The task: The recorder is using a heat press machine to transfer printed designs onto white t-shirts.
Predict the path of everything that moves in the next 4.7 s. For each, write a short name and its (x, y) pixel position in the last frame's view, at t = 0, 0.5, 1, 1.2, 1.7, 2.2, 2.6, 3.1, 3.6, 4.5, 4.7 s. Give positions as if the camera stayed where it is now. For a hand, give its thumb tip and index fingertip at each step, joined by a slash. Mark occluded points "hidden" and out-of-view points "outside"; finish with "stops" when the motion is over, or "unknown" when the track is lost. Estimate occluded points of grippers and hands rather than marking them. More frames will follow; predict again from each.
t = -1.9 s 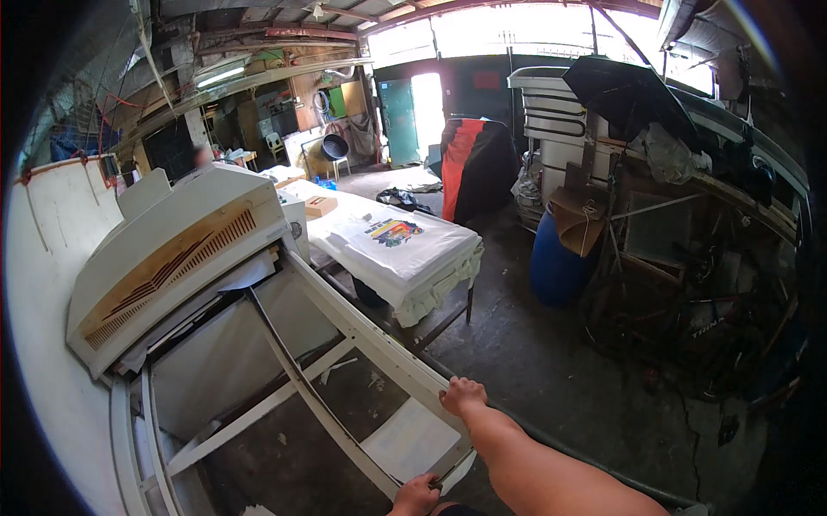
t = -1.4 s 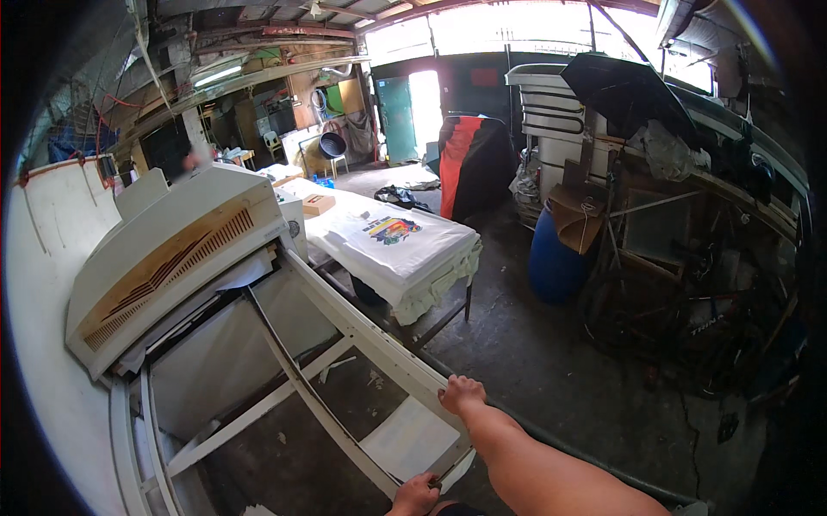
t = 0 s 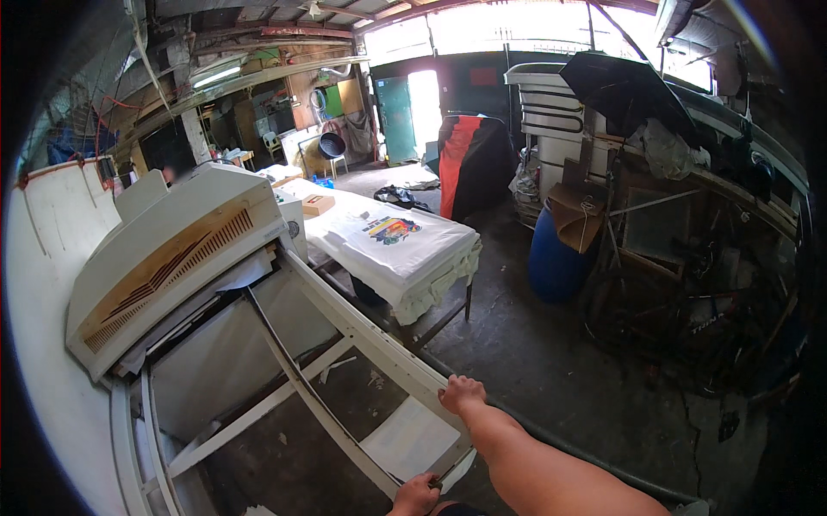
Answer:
left hand: (440, 488)/(439, 480) (439, 487)/(438, 480) (439, 487)/(437, 480) (443, 488)/(441, 482) (442, 484)/(438, 478) (442, 484)/(437, 480) (444, 483)/(439, 479) (446, 484)/(440, 479) (444, 483)/(439, 477) (439, 479)/(431, 462) (439, 483)/(429, 472)

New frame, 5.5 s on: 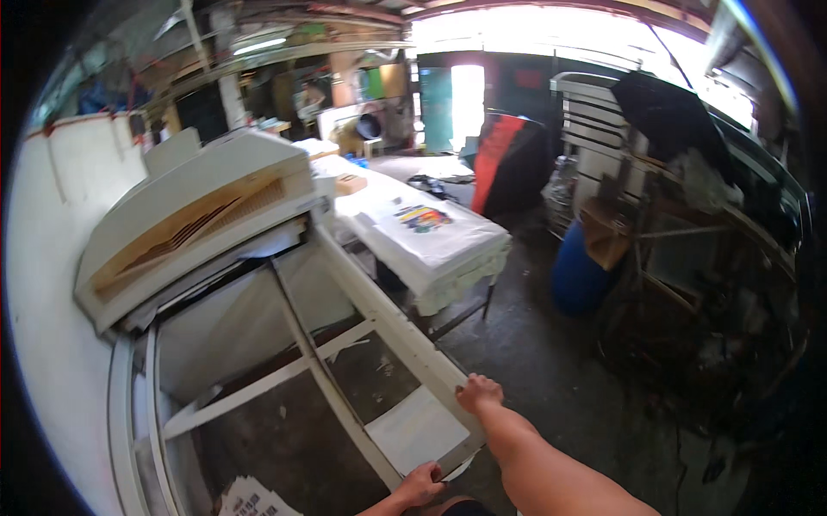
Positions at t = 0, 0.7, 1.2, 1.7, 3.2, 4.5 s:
red heat press sliding tray covered with white shirts: (226, 268) (226, 268) (226, 268) (226, 268) (226, 268) (135, 497)
left hand: (446, 487)/(439, 475) (445, 486)/(437, 475) (447, 486)/(436, 467) (447, 486)/(437, 470) outside/(307, 510) unknown

